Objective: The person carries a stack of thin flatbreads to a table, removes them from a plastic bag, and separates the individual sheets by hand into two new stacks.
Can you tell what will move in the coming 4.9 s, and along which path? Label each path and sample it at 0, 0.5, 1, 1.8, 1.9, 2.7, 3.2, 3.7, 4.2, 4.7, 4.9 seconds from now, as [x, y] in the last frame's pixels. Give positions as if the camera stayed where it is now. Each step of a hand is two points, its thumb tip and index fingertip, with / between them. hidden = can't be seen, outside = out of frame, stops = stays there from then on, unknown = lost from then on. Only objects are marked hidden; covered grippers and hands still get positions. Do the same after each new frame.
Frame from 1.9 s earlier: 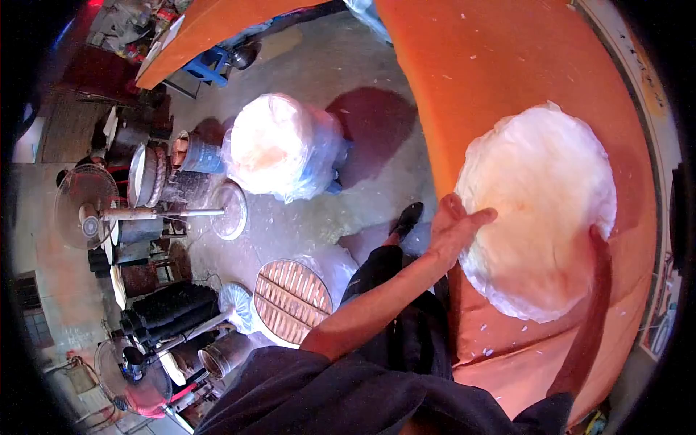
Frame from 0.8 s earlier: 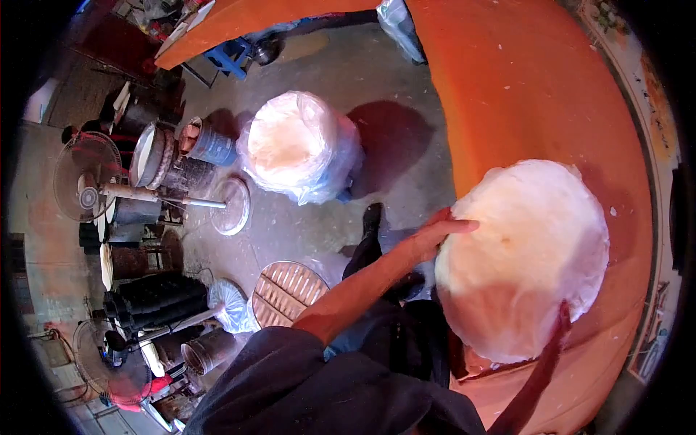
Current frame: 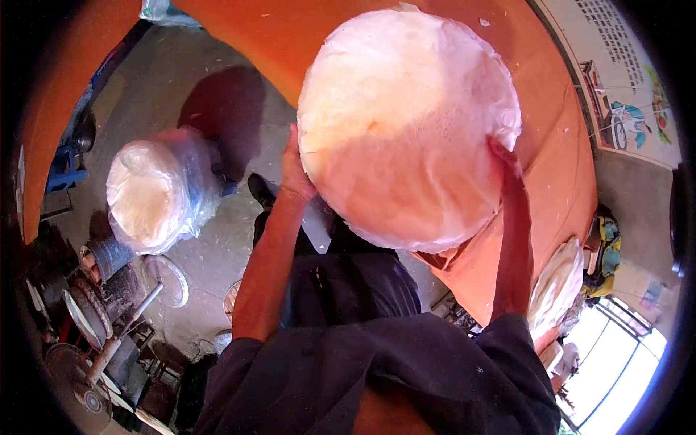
neat stack of round flatbreads: [408, 128] [396, 135] [391, 137] [131, 220] [119, 230] [132, 203] [135, 198] hidden hidden hidden [137, 198]
large clear plastic bag: [183, 194] [183, 194] [183, 194] [183, 194] [183, 194] [183, 194] [183, 194] [171, 172] [156, 172] [149, 173] [149, 173]
left hand: [287, 124]/[327, 118] [282, 116]/[314, 110] [288, 102]/[322, 102] unknown
right hand: [495, 140]/[487, 137] [493, 159]/[480, 149] [495, 164]/[477, 147] [148, 170]/[157, 151] [120, 186]/[125, 171] [123, 163]/[128, 153] [142, 144]/[146, 140] [187, 156]/[189, 163] [180, 154]/[181, 164] [167, 146]/[177, 141] [165, 156]/[170, 160]

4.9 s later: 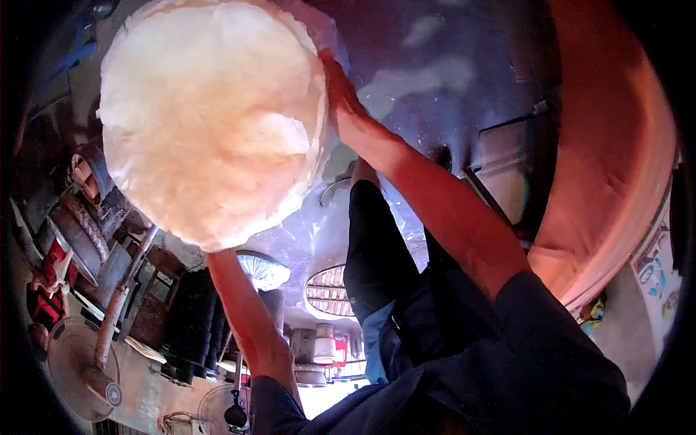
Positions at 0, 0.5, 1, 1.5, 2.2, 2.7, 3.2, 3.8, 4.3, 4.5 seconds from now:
large clear plastic bag: [329, 136] [342, 121] [339, 179] [361, 164] [187, 218] [188, 197] [206, 191] [190, 190] [242, 167] [265, 156]
right hand: [313, 59]/[305, 63] [344, 103]/[347, 93] [342, 152]/[345, 147] [350, 102]/[356, 81] outside outside outside [131, 23]/[136, 17] outside outside

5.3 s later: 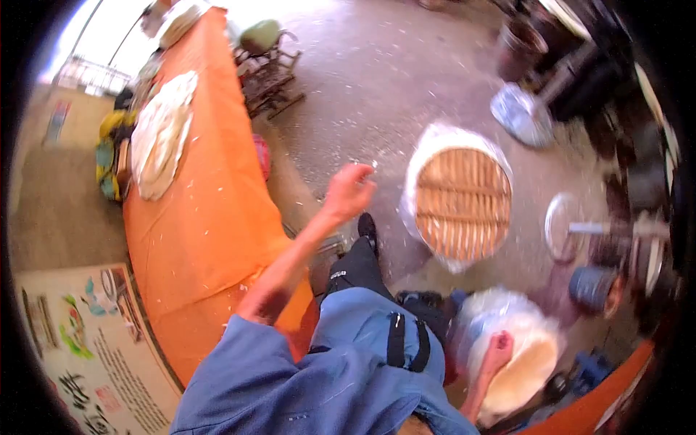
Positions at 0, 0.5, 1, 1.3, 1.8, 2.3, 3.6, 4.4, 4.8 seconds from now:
loose pile of round flatbreads: [163, 133] [163, 133] [163, 133] [163, 133] [163, 133] [161, 128] [155, 126] [132, 128] [90, 122]
left hand: [369, 185]/[367, 173] [206, 155]/[197, 153] [197, 142]/[190, 147] [193, 134]/[190, 140] [187, 138]/[181, 142] [169, 120]/[172, 116] [168, 141]/[173, 144] [151, 142]/[154, 147] [110, 108]/[109, 114]
right hand: [496, 337]/[503, 333] [385, 188]/[394, 182] [287, 61]/[291, 58] [202, 77]/[204, 81] [179, 88]/[181, 102] [146, 95]/[147, 101] [135, 122]/[137, 123] [119, 112]/[117, 119] [109, 106]/[104, 116]

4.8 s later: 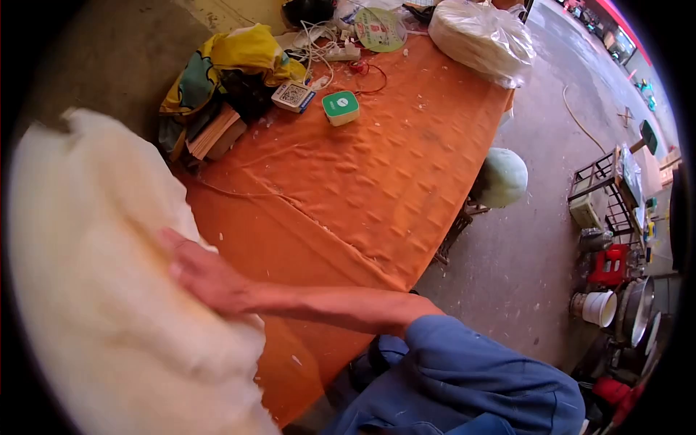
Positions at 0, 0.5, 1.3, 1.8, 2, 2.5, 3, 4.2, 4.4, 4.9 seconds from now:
loose pile of round flatbreads: [125, 294] [286, 251] [218, 341] stops
thin bunch of flatbread sheets: hidden [301, 216] [280, 232] [279, 258] [270, 257] [271, 260] [281, 258] [278, 278] [277, 284] [239, 269]
left hand: [189, 253]/[184, 232] [304, 313]/[292, 297] [273, 317]/[281, 309] [243, 324]/[257, 303] [249, 319]/[257, 304] [258, 313]/[260, 308] [261, 313]/[259, 304] [251, 344]/[264, 329] [253, 346]/[266, 330] [253, 358]/[256, 350]
right hand: [188, 281]/[169, 247] [427, 219]/[422, 216] [185, 248]/[186, 243] [311, 271]/[310, 245] [277, 327]/[266, 304] [269, 318]/[268, 305] [273, 304]/[271, 300] [281, 344]/[275, 340] [278, 352]/[264, 344] [234, 311]/[218, 304]

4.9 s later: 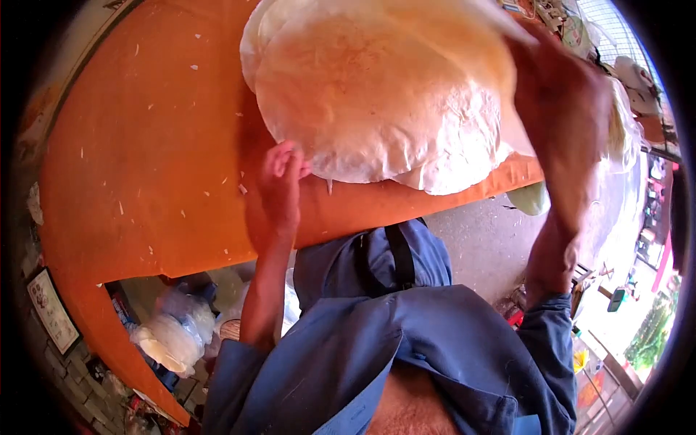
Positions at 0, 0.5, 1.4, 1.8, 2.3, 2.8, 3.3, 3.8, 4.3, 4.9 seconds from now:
thin bunch of flatbread sheets: [446, 38] [378, 71] [506, 12] [505, 11] [418, 53] [525, 39] [500, 22] [420, 27] [497, 4] [369, 34]
left hand: [292, 149]/[296, 141] [294, 157]/[312, 147] [330, 136]/[337, 128] [371, 108]/[375, 107] [396, 96]/[403, 88] [362, 111]/[367, 108] [392, 82]/[393, 85] [398, 70]/[401, 73] [376, 88]/[379, 84] [315, 104]/[318, 107]
right hand: [495, 71]/[478, 42] [390, 145]/[373, 135] [516, 37]/[497, 17] [484, 46]/[480, 38] [432, 104]/[433, 85] [526, 30]/[528, 25] [496, 19]/[495, 14] [434, 72]/[428, 60] outside [393, 73]/[387, 73]

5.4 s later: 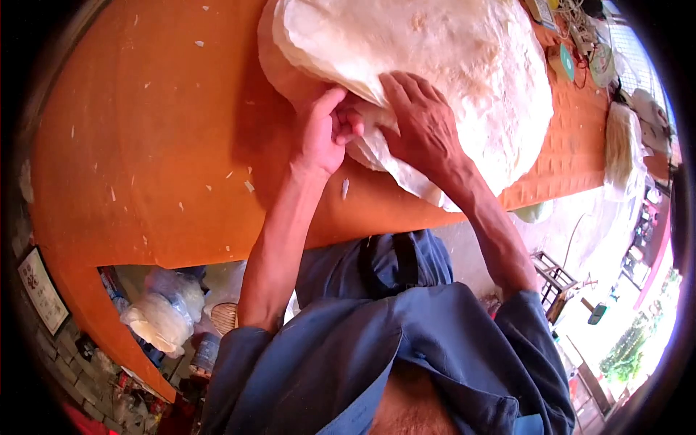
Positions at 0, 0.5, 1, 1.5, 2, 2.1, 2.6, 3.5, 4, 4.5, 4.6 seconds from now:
thin bunch of flatbread sheets: [413, 57] [530, 25] [461, 14] [421, 40] [555, 43] [559, 52] [571, 99] [503, 91] [485, 95] [487, 85] [484, 79]
left hand: [338, 86]/[350, 85] [297, 121]/[293, 117] [363, 85]/[365, 87] [371, 76]/[377, 76] [377, 100]/[382, 101] [395, 116]/[397, 115] [453, 135]/[452, 140] [470, 144]/[476, 145] [434, 139]/[439, 138] [451, 128]/[461, 127] [445, 128]/[453, 126]
right hand: [385, 105]/[390, 85] [502, 46]/[501, 46] [458, 39]/[448, 40] [412, 81]/[412, 67] [509, 42]/[510, 37] [542, 52]/[543, 49] [566, 111]/[562, 94] [524, 144]/[531, 146] [496, 143]/[490, 131] [472, 143]/[483, 124] [497, 132]/[498, 125]

